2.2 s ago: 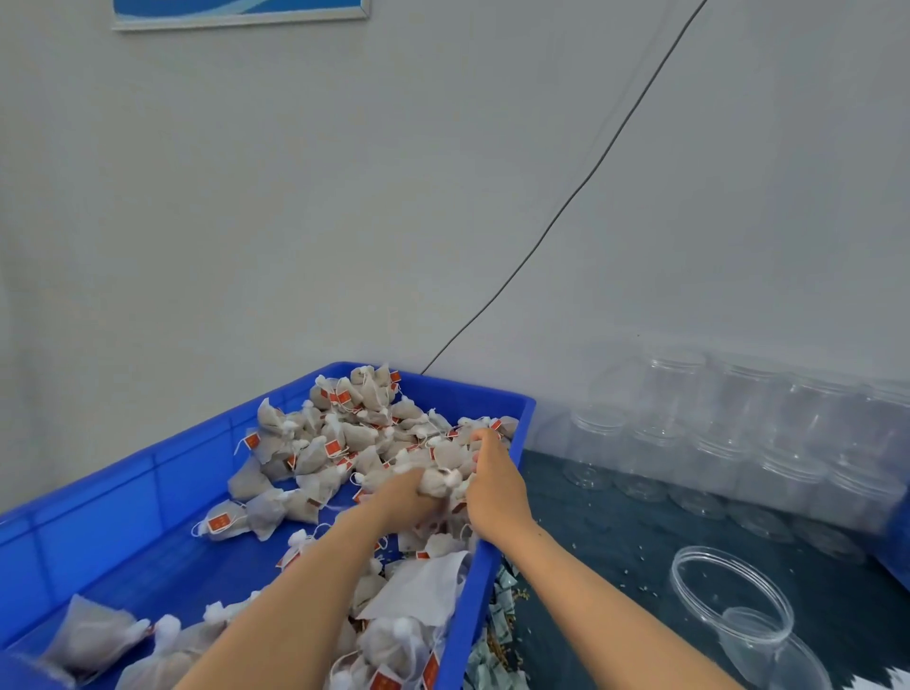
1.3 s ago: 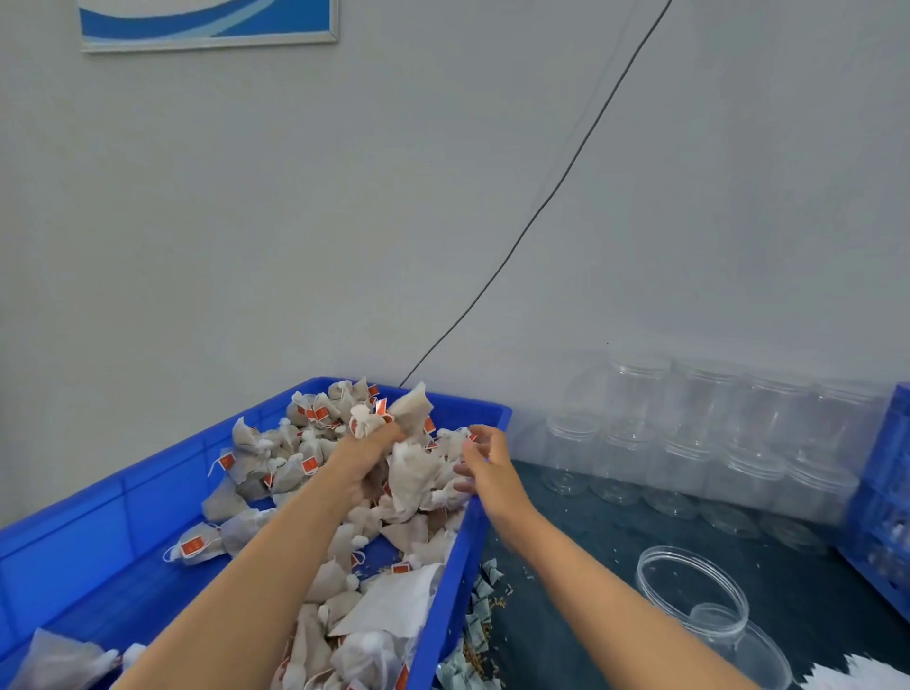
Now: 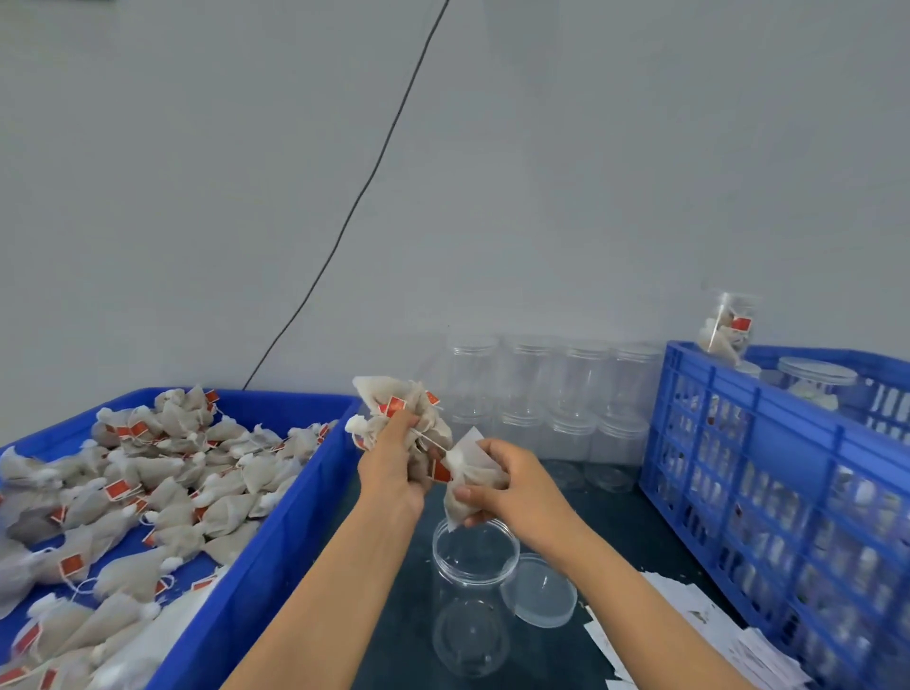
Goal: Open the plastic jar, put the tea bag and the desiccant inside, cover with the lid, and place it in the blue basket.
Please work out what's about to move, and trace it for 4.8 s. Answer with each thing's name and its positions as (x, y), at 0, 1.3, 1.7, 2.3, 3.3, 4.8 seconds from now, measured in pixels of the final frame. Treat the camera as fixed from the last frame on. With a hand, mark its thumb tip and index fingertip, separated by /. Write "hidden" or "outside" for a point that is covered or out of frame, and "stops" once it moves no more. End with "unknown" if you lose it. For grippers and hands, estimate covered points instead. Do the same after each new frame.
bunch of tea bags: (401, 424) hidden hidden (152, 494) (329, 471) (379, 430)
tea bag with red tag: (472, 472) (229, 474) (232, 466) (223, 447) (457, 535) (454, 632)
right hand: (450, 493)/(454, 467) (260, 496)/(232, 436) (245, 477)/(248, 453) (237, 448)/(243, 440) (477, 526)/(470, 507) (461, 467)/(464, 464)

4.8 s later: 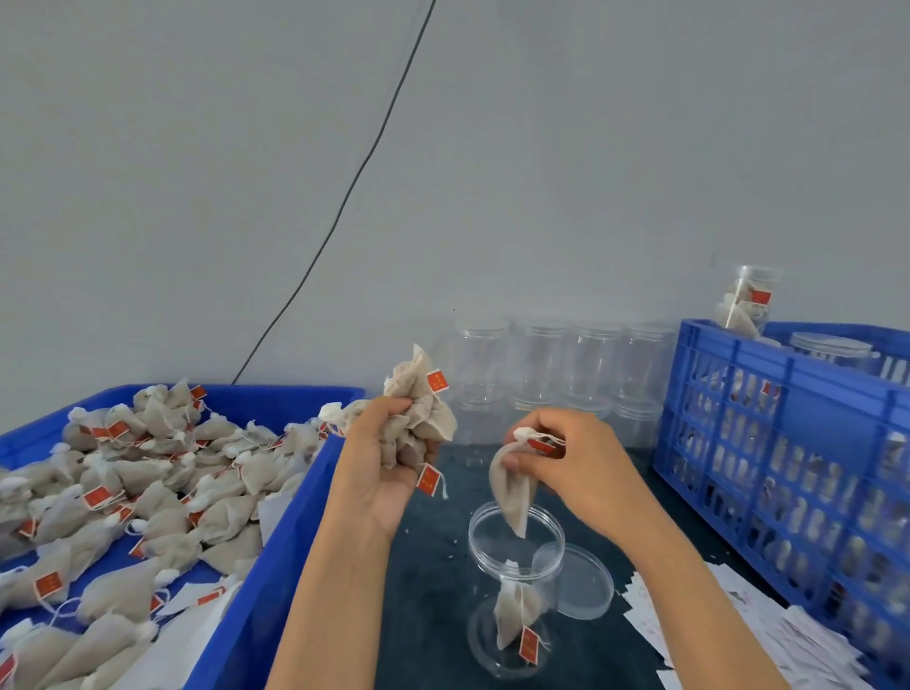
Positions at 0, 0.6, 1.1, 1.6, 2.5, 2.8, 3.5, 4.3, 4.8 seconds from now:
bunch of tea bags: (404, 415) (462, 433) (477, 446) (450, 440) (452, 453) (434, 449) (448, 440) (227, 482) (229, 492)
tea bag with red tag: (513, 481) (543, 608) (543, 608) (543, 608) (543, 608) (543, 608) (543, 608) hidden hidden
tea bag with red tag: hidden hidden (543, 418) (543, 410) (525, 600) stops
tea bag with red tag: hidden hidden hidden hidden (490, 435) (540, 434) (494, 580) stops
tea bag with red tag: hidden hidden hidden hidden hidden (467, 472) (494, 466) (517, 501) (518, 515)
left hand: (407, 399)/(400, 410) (486, 432)/(488, 435) (499, 432)/(496, 446) (467, 440)/(463, 437) (486, 459)/(487, 441) (466, 440)/(457, 434) (492, 422)/(484, 429) (302, 475)/(240, 455) (342, 545)/(351, 535)
right hand: (498, 452)/(503, 448) (494, 432)/(496, 368) (548, 403)/(540, 410) (541, 401)/(508, 409) (480, 446)/(478, 429) (520, 430)/(526, 424) (470, 456)/(485, 430) (507, 478)/(508, 465) (519, 488)/(506, 467)

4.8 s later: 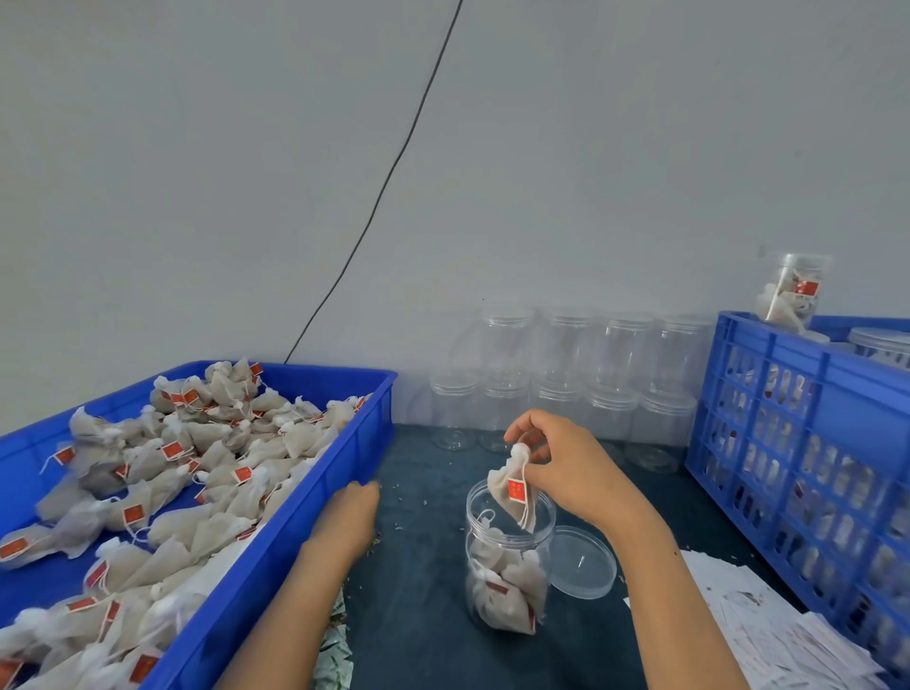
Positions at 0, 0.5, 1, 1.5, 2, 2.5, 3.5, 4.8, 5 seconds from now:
clear plastic jar: (509, 558) (509, 558) (509, 558) (509, 554) (517, 550) (521, 531) (508, 521) (522, 549) (515, 551)
clear round lid: (580, 562) (580, 562) (580, 562) (580, 562) (580, 562) (580, 562) (568, 560) (579, 538) (569, 538)
tea bag with red tag: (513, 489) (508, 560) (508, 560) hidden hidden hidden hidden hidden hidden
small green-white desiccant packet: hidden (395, 480) (511, 526) (510, 523) (508, 521) (507, 519) hidden hidden hidden
white printed paper slip: hidden hidden hidden hidden (649, 603) (596, 488) (511, 527) hidden hidden
left hand: (364, 508)/(373, 501) (409, 481)/(408, 464) (534, 490)/(529, 475) (539, 563)/(488, 477) (549, 620)/(514, 516) (549, 598)/(507, 500) (545, 585)/(489, 494) (519, 555)/(495, 478) (502, 534)/(501, 489)
right hand: (518, 465)/(505, 445) (546, 465)/(518, 454) (576, 426)/(552, 428) (694, 520)/(675, 518) (626, 616)/(633, 577) (605, 466)/(594, 488) (540, 579)/(583, 507) (548, 531)/(575, 464) (560, 538)/(561, 461)

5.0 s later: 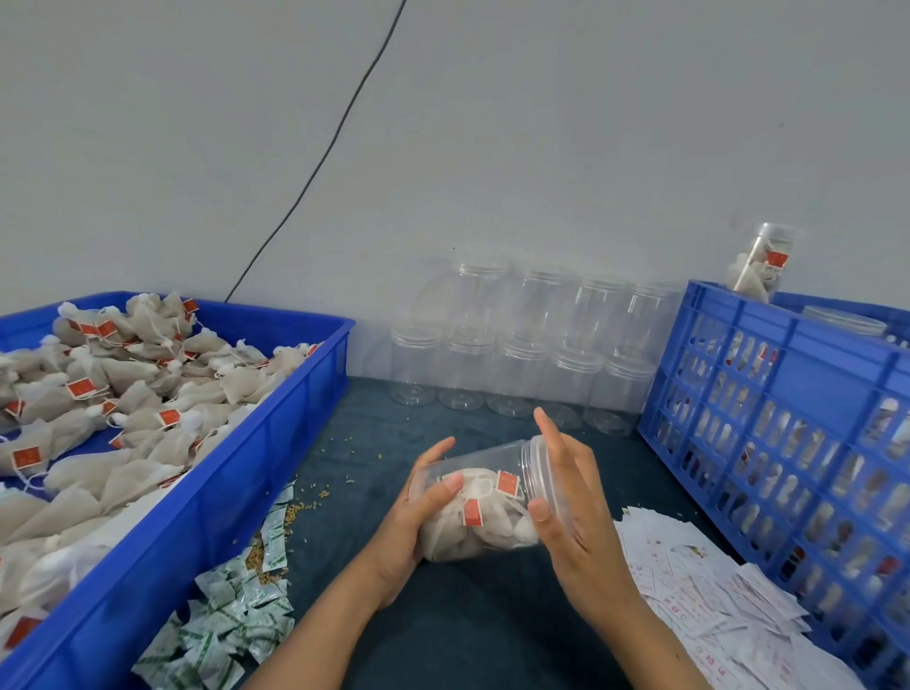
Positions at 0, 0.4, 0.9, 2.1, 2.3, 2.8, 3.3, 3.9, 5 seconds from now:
clear plastic jar: (479, 502) (474, 510) (488, 495) (491, 493) (490, 489) (474, 500) (496, 494) (487, 491) (484, 493)
clear round lid: (545, 487) (541, 501) (555, 483) (561, 490) (558, 481) (535, 492) (567, 494) (552, 479) (544, 482)
left hand: (468, 484)/(466, 440) (458, 466)/(487, 471) (472, 466)/(477, 437) (471, 466)/(473, 429) (465, 464)/(479, 438) (456, 454)/(491, 489) (468, 471)/(463, 413) (457, 456)/(478, 446) (449, 459)/(475, 470)
right hand: (533, 488)/(536, 410) (525, 505)/(510, 434) (536, 470)/(534, 412) (544, 451)/(545, 412) (539, 454)/(546, 410) (516, 489)/(515, 415) (555, 449)/(551, 415) (530, 466)/(530, 404) (533, 469)/(535, 418)

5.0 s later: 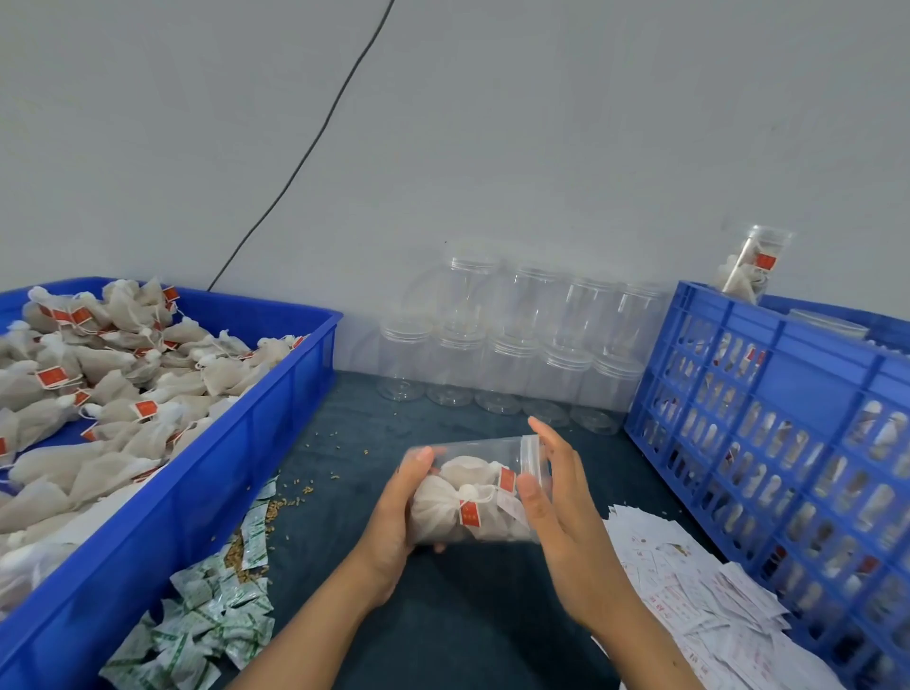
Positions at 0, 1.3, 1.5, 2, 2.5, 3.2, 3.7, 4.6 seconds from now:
clear plastic jar: (472, 491) (500, 458) (532, 428) (834, 187) (904, 285) (818, 349) (820, 356) hidden
clear round lid: (535, 481) (536, 413) (567, 380) (901, 91) outside (833, 322) (837, 320) (825, 317)
left hand: (437, 456)/(464, 467) (438, 437)/(505, 444) (474, 408)/(543, 414) (765, 193)/(797, 196) (840, 266)/(880, 195) (803, 319)/(801, 322) (807, 313)/(821, 312) (461, 317)/(478, 309)
right hand: (523, 468)/(526, 415) (461, 482)/(508, 430) (501, 431)/(549, 390) (807, 135)/(819, 167) (874, 241)/outside (801, 357)/(793, 358) (841, 354)/(840, 356) (530, 294)/(522, 289)

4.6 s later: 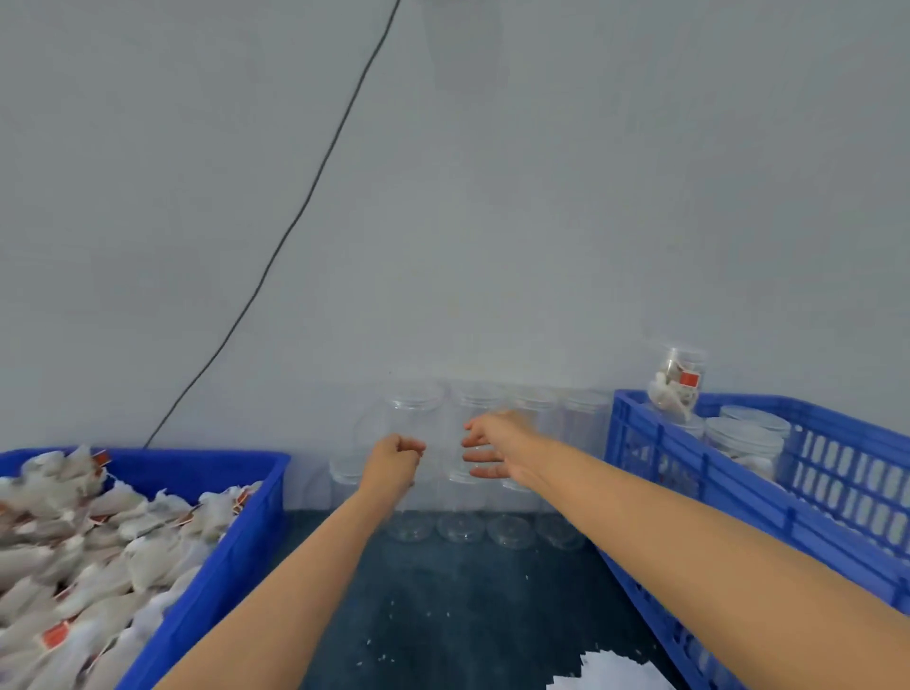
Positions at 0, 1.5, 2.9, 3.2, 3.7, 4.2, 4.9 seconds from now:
clear plastic jar: (415, 430) (448, 627) outside outside outside outside outside
clear round lid: (415, 397) (479, 596) (495, 661) (489, 664) (487, 665) (504, 594) outside
left hand: (406, 462)/(422, 454) (470, 678)/(418, 578) outside/(455, 629) outside/(448, 639) outside/(450, 632) outside/(426, 640) outside/(384, 689)
right hand: (470, 441)/(462, 434) (452, 572)/(475, 550) (454, 657)/(462, 583) (448, 674)/(457, 571) outside/(432, 579) (486, 649)/(473, 544) (510, 663)/(470, 600)

